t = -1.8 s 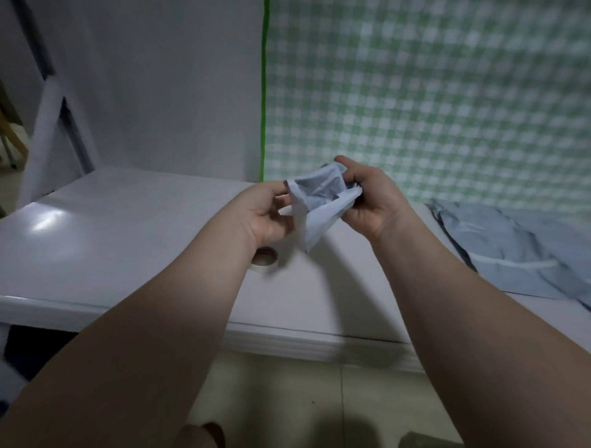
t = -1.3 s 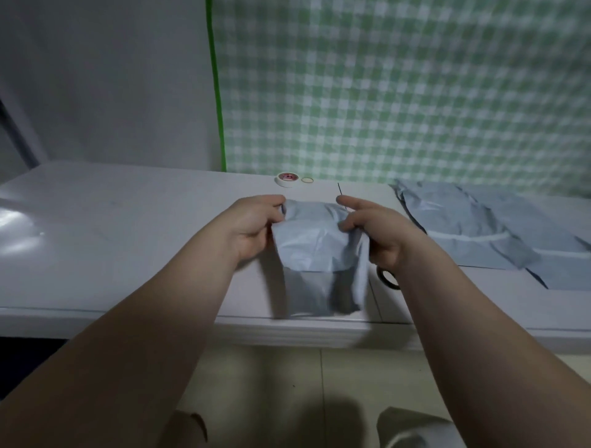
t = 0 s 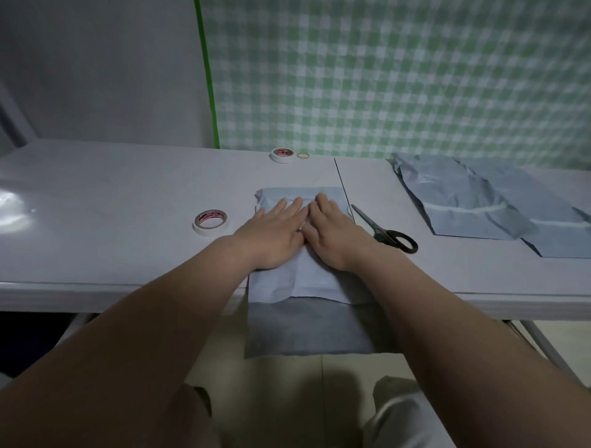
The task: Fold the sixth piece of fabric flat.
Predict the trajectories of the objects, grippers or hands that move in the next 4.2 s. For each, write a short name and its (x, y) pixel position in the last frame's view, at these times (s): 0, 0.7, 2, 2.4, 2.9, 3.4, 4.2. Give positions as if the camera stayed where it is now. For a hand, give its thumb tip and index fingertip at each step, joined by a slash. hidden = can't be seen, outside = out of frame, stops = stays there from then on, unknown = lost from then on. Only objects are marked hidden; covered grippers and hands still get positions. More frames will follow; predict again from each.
light gray plastic mailer bag (fabric piece): (309, 268) (307, 256) (311, 271) (310, 264) (311, 245) stops
left hand: (303, 230)/(308, 201) (301, 225)/(300, 200) (291, 334)/(313, 267) (236, 300)/(303, 272) (281, 279)/(278, 274) (266, 254)/(245, 283) (257, 262)/(265, 251)
right hand: (303, 224)/(311, 207) (307, 223)/(313, 212) (323, 266)/(319, 237) (346, 360)/(340, 266) (366, 280)/(367, 296) (370, 256)/(375, 277) (374, 261)/(374, 270)

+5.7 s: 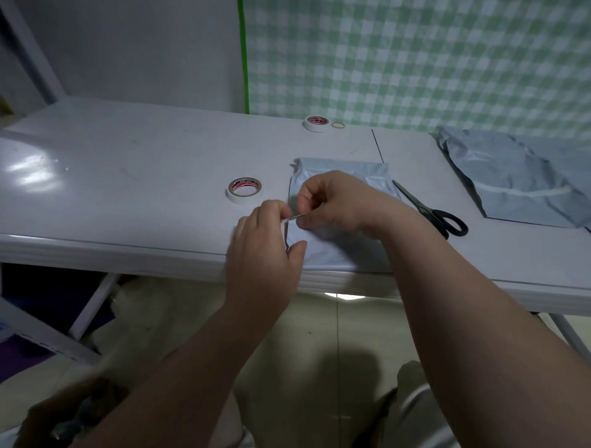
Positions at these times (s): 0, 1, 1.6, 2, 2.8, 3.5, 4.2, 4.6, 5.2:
light gray plastic mailer bag (fabric piece): (344, 231) (346, 233) (342, 212) (341, 211) (340, 213) (342, 209) (346, 200) (344, 199) (349, 201)
left hand: (299, 242)/(287, 216) (295, 244)/(304, 224) (294, 238)/(312, 219) (294, 244)/(287, 233) (284, 249)/(291, 244) (301, 238)/(308, 237) (308, 228)/(316, 201) (304, 231)/(311, 199) (303, 230)/(328, 208)
right hand: (299, 224)/(300, 215) (318, 226)/(320, 219) (316, 229)/(325, 223) (305, 221)/(297, 211) (303, 217)/(301, 210) (306, 204)/(317, 180) (315, 213)/(319, 183) (364, 232)/(367, 205) (331, 271)/(326, 253)

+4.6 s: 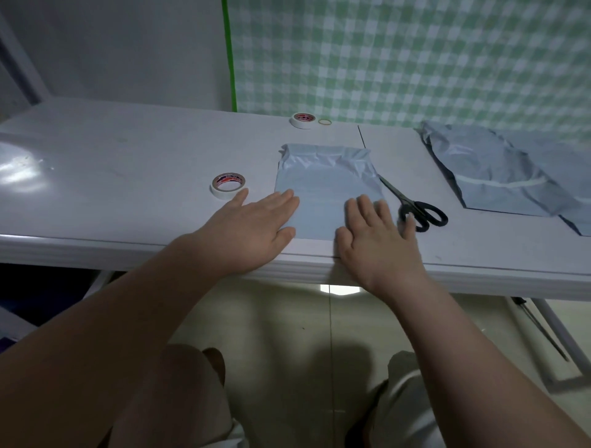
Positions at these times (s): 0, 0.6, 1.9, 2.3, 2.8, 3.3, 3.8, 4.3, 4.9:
left hand: (289, 224)/(296, 193) (289, 223)/(313, 201) (315, 264)/(309, 262) (274, 261)/(268, 257) (312, 271)/(307, 250) (280, 259)/(274, 252) (279, 249)/(269, 263) (322, 210)/(329, 216) (326, 219)/(308, 194)
right hand: (347, 223)/(351, 198) (315, 261)/(311, 245) (341, 281)/(368, 257) (342, 288)/(373, 258) (320, 282)/(333, 256) (330, 276)/(362, 258) (434, 267)/(421, 247) (351, 207)/(343, 210) (341, 215)/(348, 211)

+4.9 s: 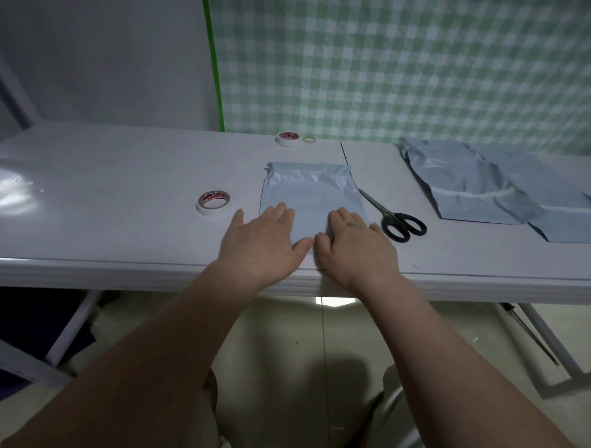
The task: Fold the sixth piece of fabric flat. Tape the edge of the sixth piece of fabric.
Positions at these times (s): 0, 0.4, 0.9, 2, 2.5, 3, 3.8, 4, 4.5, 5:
white tape roll with red core: (214, 202) (214, 202) (221, 199) (306, 227) (320, 239) (320, 241) (335, 262) (334, 264) (334, 270) (335, 273)
left hand: (309, 233)/(292, 210) (300, 234)/(280, 211) (222, 201)/(222, 208) (292, 225)/(309, 208) (307, 248)/(324, 222) (315, 248)/(328, 218) (331, 271)/(340, 267) (332, 276)/(340, 266) (332, 276)/(330, 267) (331, 271)/(337, 267)
right hand: (323, 229)/(331, 224) (321, 231)/(346, 221) (315, 209)/(318, 192) (324, 217)/(310, 199) (335, 232)/(333, 240) (328, 247)/(327, 253) (348, 268)/(341, 267) (339, 252)/(330, 261) (329, 261)/(312, 270) (327, 266)/(346, 290)

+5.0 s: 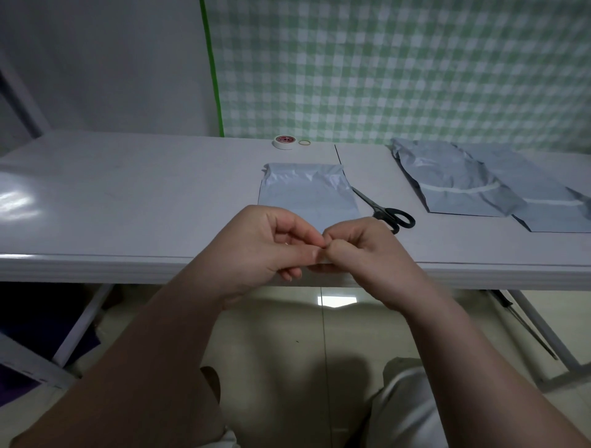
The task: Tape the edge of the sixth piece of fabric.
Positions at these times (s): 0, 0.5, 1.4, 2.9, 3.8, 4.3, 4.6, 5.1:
white tape roll with red core: (324, 256) (322, 256) (314, 240) (312, 233) (302, 196) (297, 195) (296, 195) (292, 196)
left hand: (321, 256)/(326, 250) (313, 253)/(319, 248) (298, 227)/(310, 221) (283, 231)/(285, 245) (267, 192)/(268, 195) (265, 199)/(262, 202) (265, 198)/(260, 202) (262, 198)/(254, 202)
right hand: (318, 251)/(334, 272) (318, 247)/(317, 271) (310, 248)/(297, 245) (311, 206)/(290, 229) (289, 175)/(296, 188) (277, 182)/(291, 189) (275, 180)/(289, 191) (267, 184)/(281, 196)

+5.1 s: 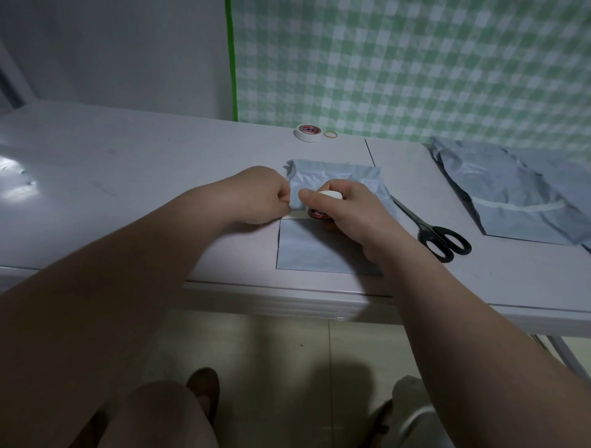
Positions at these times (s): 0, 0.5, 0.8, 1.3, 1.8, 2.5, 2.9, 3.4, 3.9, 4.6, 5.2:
white tape roll with red core: (324, 206) (321, 206) (319, 206) (322, 207) (317, 201) (341, 205) (336, 209) (337, 206) (338, 205) (363, 207) (356, 209)
left hand: (285, 204)/(277, 210) (287, 203)/(271, 205) (261, 191)/(267, 193) (310, 237)/(300, 203) (310, 238)/(301, 200) (311, 237)/(299, 201) (314, 237)/(311, 204) (318, 236)/(309, 204) (328, 239)/(318, 206) (333, 243)/(318, 205) (349, 240)/(337, 210)
right hand: (297, 190)/(312, 206) (292, 196)/(311, 209) (291, 196)/(310, 210) (288, 208)/(315, 212) (317, 197)/(313, 199) (361, 195)/(349, 187) (355, 206)/(338, 180) (357, 203)/(341, 172) (353, 203)/(341, 172) (389, 206)/(372, 185) (378, 212)/(363, 179)

